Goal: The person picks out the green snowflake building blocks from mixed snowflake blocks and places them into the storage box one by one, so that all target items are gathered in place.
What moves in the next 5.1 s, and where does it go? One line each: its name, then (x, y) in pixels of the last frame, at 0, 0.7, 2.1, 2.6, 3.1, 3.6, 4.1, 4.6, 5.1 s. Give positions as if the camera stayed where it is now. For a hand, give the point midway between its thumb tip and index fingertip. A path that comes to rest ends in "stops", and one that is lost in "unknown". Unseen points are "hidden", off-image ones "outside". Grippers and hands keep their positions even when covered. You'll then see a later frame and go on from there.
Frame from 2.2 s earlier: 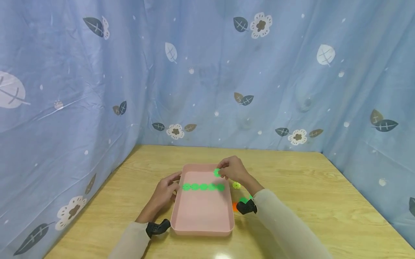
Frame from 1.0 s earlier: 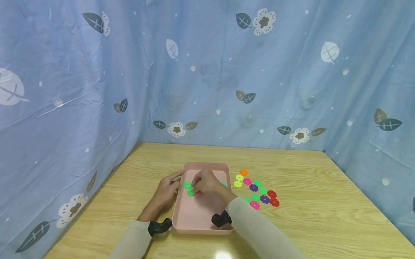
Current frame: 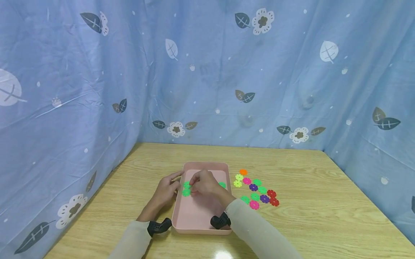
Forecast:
green snowflake block: (257, 182) (257, 182) (257, 182) (257, 182) (256, 181) (255, 175) (236, 170) (217, 177) (203, 188)
right hand: (192, 190) (200, 182) (256, 176) (257, 185) (259, 183) (260, 175) (238, 170) (219, 177) (205, 187)

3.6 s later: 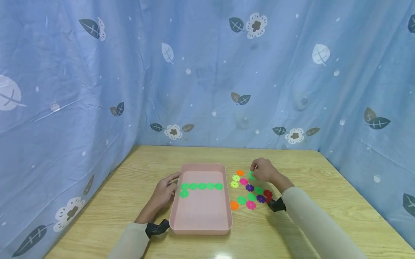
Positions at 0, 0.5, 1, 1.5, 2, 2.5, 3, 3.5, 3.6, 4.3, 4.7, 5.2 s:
green snowflake block: (251, 176) (233, 171) (214, 178) (200, 189) (194, 195) stops
right hand: (256, 175) (235, 170) (216, 178) (202, 187) (199, 194) (197, 193) (197, 190) (215, 174) (220, 173) (250, 180) (257, 189) (258, 191)

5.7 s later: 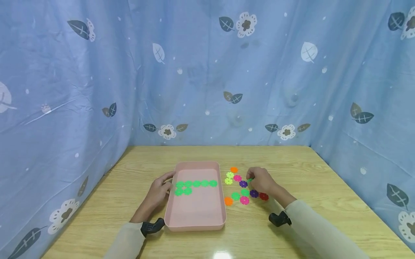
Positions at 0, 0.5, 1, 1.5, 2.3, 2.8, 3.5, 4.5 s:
green snowflake block: (250, 181) (236, 175) (222, 172) (209, 177) (198, 191) stops
right hand: (251, 183) (236, 175) (222, 173) (209, 176) (203, 189) (200, 192) (204, 184) (229, 180)

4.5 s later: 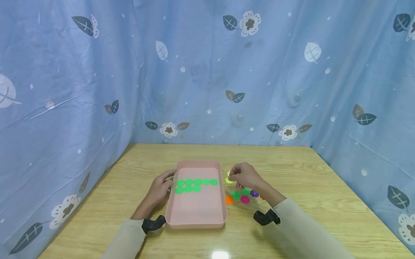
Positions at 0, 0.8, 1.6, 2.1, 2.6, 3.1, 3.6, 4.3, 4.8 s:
green snowflake block: (237, 195) (237, 195) (234, 191) (223, 176) (208, 178) (205, 188) stops
right hand: (231, 180) (238, 197) (237, 191) (225, 177) (210, 177) (211, 186) (209, 189) (209, 188) (213, 181)

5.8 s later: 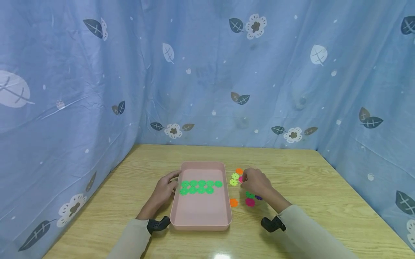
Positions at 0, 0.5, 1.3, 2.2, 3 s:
green snowflake block: (250, 195) (249, 194) (247, 193) (222, 182) (218, 190)
right hand: (245, 186) (253, 196) (251, 191) (225, 181) (219, 189)

